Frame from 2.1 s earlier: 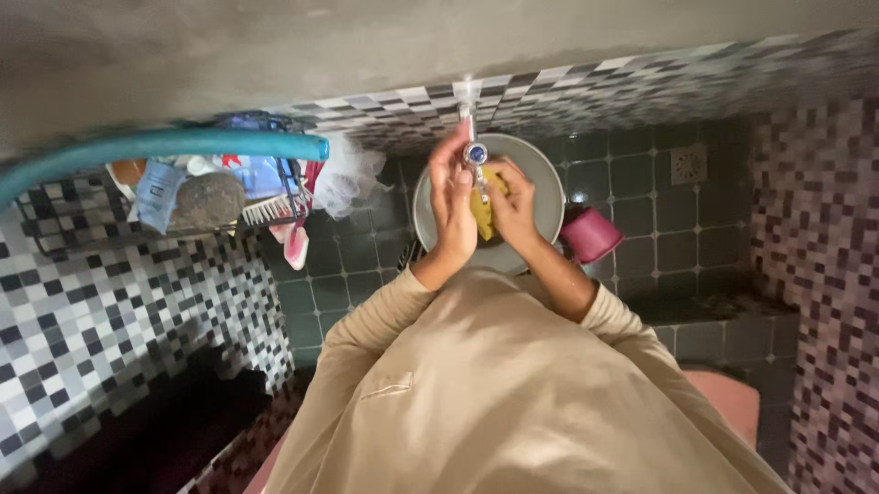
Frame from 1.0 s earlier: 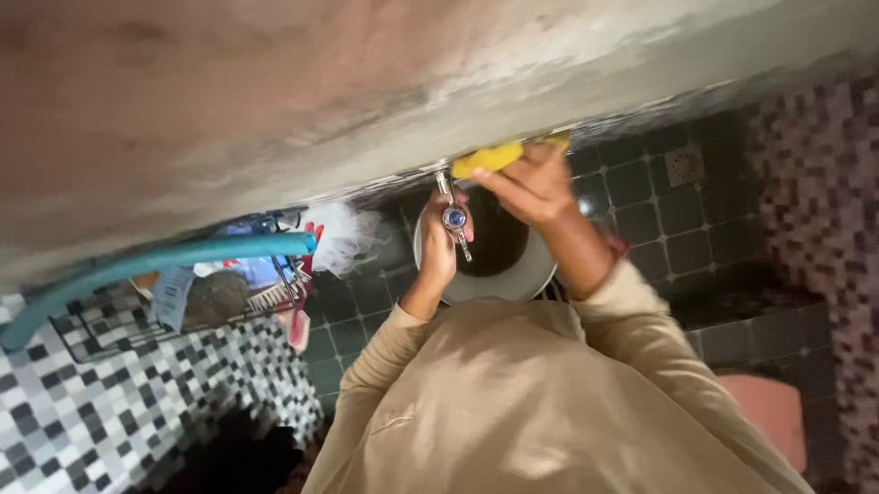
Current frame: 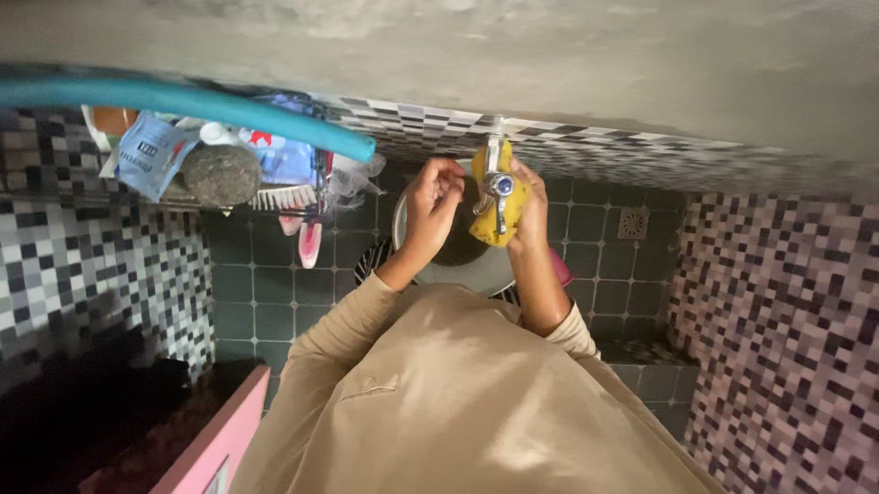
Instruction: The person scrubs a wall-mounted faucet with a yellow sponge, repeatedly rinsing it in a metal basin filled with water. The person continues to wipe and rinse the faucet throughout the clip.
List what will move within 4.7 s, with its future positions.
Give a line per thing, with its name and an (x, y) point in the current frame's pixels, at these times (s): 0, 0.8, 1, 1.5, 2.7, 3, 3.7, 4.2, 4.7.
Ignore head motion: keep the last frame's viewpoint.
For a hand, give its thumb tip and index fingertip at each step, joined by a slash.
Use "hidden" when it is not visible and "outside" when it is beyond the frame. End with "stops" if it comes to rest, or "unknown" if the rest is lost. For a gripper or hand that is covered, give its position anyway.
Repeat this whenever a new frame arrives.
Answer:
yellow sponge: (494, 195) (534, 199) (489, 178) (492, 234) (452, 132) (442, 151) (461, 138) (466, 169) (473, 175)
left hand: (459, 182)/(459, 176) (453, 178)/(456, 176) (457, 182)/(462, 180) (493, 245)/(471, 196) (445, 145)/(445, 141) (441, 163)/(444, 155) (456, 156)/(470, 147) (470, 171)/(467, 158) (468, 162)/(466, 146)
right hand: (515, 173)/(498, 172) (542, 192)/(533, 193) (502, 177)/(496, 172) (496, 213)/(495, 200) (488, 194)/(495, 178) (488, 192)/(497, 176) (481, 189)/(491, 174) (487, 188)/(495, 169) (484, 190)/(491, 174)

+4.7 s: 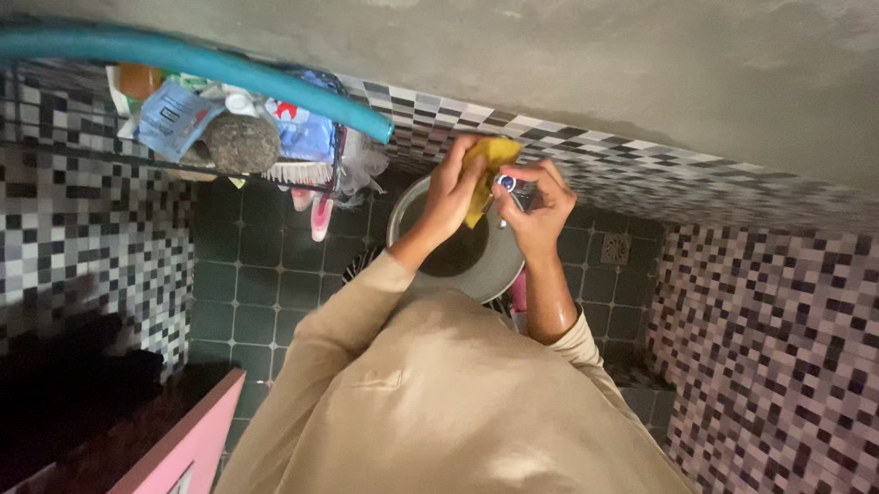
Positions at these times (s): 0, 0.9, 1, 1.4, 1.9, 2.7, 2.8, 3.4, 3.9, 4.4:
yellow sponge: (485, 172) (468, 210) (467, 203) (588, 196) (492, 237) (535, 185) (516, 167) (516, 193) (523, 174) (531, 176)
left hand: (481, 158)/(480, 143) (459, 208)/(455, 204) (455, 206)/(446, 181) (490, 183)/(510, 155) (476, 202)/(510, 173) (511, 205)/(523, 174) (516, 212)/(523, 175) (521, 253)/(529, 176) (520, 256)/(528, 187) (524, 248)/(529, 187)
right hand: (497, 185)/(506, 169) (511, 214)/(509, 200) (522, 235)/(531, 203) (558, 212)/(601, 190) (498, 231)/(502, 217) (536, 197)/(541, 180) (527, 187)/(528, 169) (513, 206)/(516, 184) (525, 190)/(527, 173) (526, 190)/(526, 178)

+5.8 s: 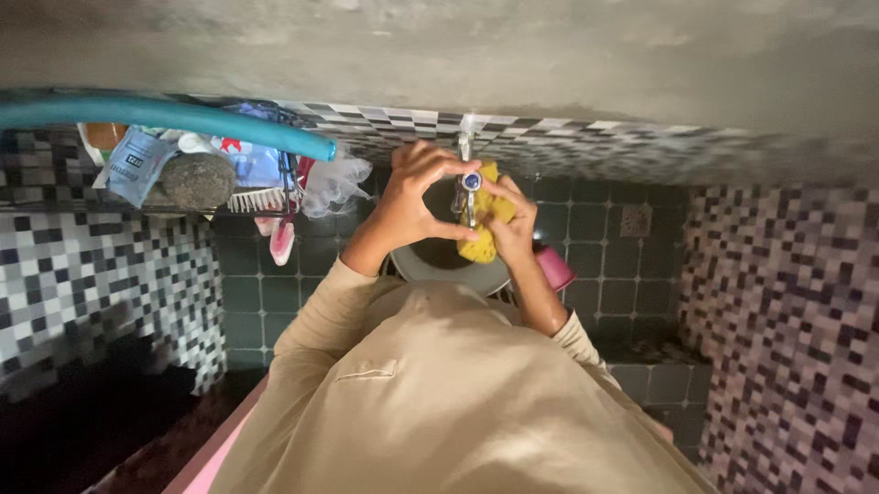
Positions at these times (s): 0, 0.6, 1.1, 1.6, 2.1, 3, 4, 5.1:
yellow sponge: (486, 215) (500, 158) (501, 158) (499, 158) (480, 173) (520, 183) (482, 152) (488, 187)
left hand: (477, 236)/(475, 170) (481, 253)/(481, 167) (458, 218)/(458, 174) (455, 214)/(456, 176) (435, 200)/(435, 168) (452, 183)/(458, 167) (449, 176)/(456, 160) (444, 166)/(458, 156)
right hand: (482, 211)/(481, 180) (505, 170)/(508, 145) (500, 175)/(512, 148) (506, 159)/(496, 146) (500, 161)/(484, 158) (528, 212)/(532, 178) (498, 168)/(498, 148) (483, 194)/(487, 180)

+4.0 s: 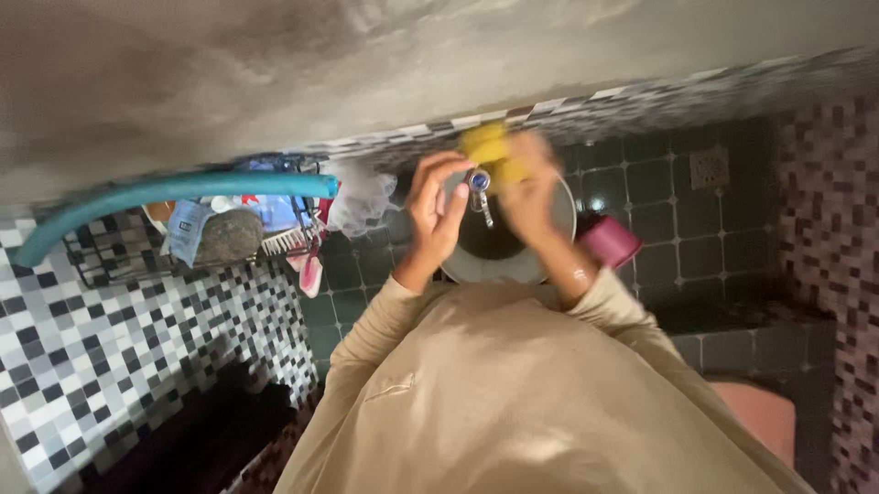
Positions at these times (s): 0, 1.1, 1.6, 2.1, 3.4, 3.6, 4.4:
yellow sponge: (492, 154) (507, 186) (513, 183) (518, 187) (466, 159) (479, 201) (478, 204)
left hand: (460, 186)/(463, 170) (455, 176)/(467, 164) (450, 182)/(460, 169) (448, 177)/(455, 158) (466, 169)/(458, 153) (473, 194)/(463, 186) (486, 205)/(481, 195)
right hand: (512, 165)/(507, 146) (503, 193)/(504, 178) (506, 185)/(510, 175) (517, 188)/(515, 180) (488, 173)/(485, 151) stops

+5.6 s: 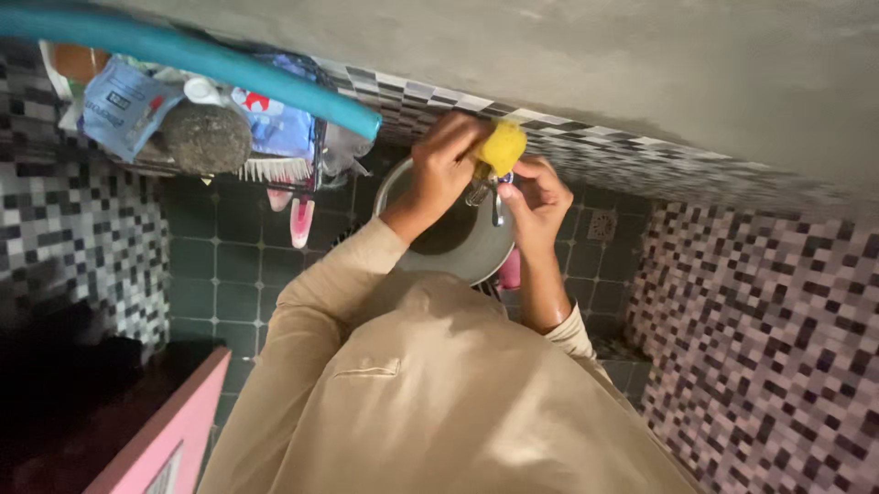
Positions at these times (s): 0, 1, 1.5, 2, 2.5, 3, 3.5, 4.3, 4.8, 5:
yellow sponge: (501, 147) (489, 142) (520, 152) (517, 161) (507, 150) (508, 146) (487, 211) (521, 164) (506, 144) (517, 215)
left hand: (473, 146)/(483, 132) (467, 175)/(461, 149) (465, 177)/(479, 166) (475, 157)/(488, 139) (477, 152)/(488, 134) (471, 149)/(488, 139) (465, 139)/(487, 144) (488, 189)/(491, 200) (501, 196)/(496, 169) (498, 181)/(510, 173)
right hand: (502, 188)/(511, 171) (514, 167)/(512, 143) (532, 164)/(537, 141) (523, 182)/(532, 154) (517, 174)/(524, 141) (523, 171)/(526, 144) (495, 218)/(496, 210) (545, 185)/(532, 159) (521, 167)/(519, 140) (518, 208)/(516, 197)

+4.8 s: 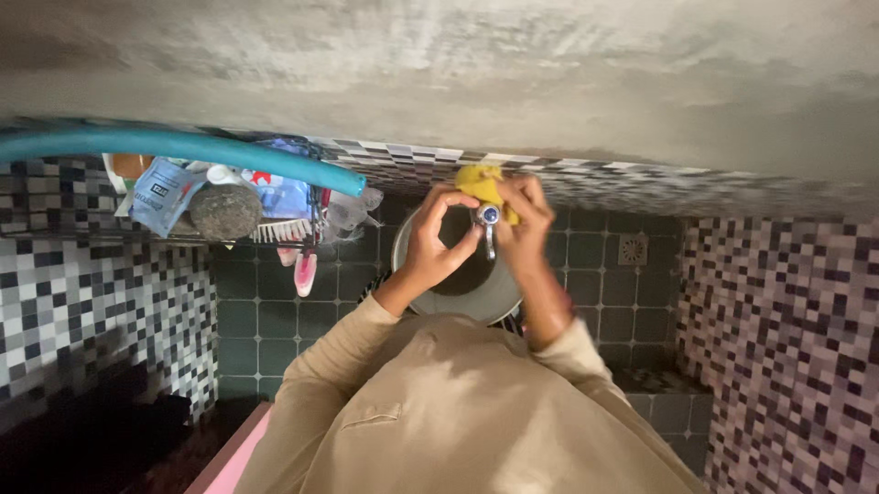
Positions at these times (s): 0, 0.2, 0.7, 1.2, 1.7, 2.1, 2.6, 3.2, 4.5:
yellow sponge: (482, 185) (503, 245) (494, 256) (495, 260) (499, 233) (466, 203) (480, 209) (502, 227) (485, 176)
left hand: (478, 231)/(470, 209) (470, 220)/(478, 212) (462, 208)/(471, 197) (468, 211)/(466, 182) (455, 207)/(453, 184) (508, 235)/(507, 212) (503, 235)/(506, 198) (504, 239)/(479, 198) (505, 243)/(490, 201)
right hand: (499, 203)/(492, 181) (503, 239)/(500, 230) (501, 254)/(498, 242) (502, 262)/(499, 248) (504, 237)/(500, 226) (461, 217)/(447, 216) (489, 200)/(473, 198) (495, 243)/(498, 222) (509, 192)/(500, 169)

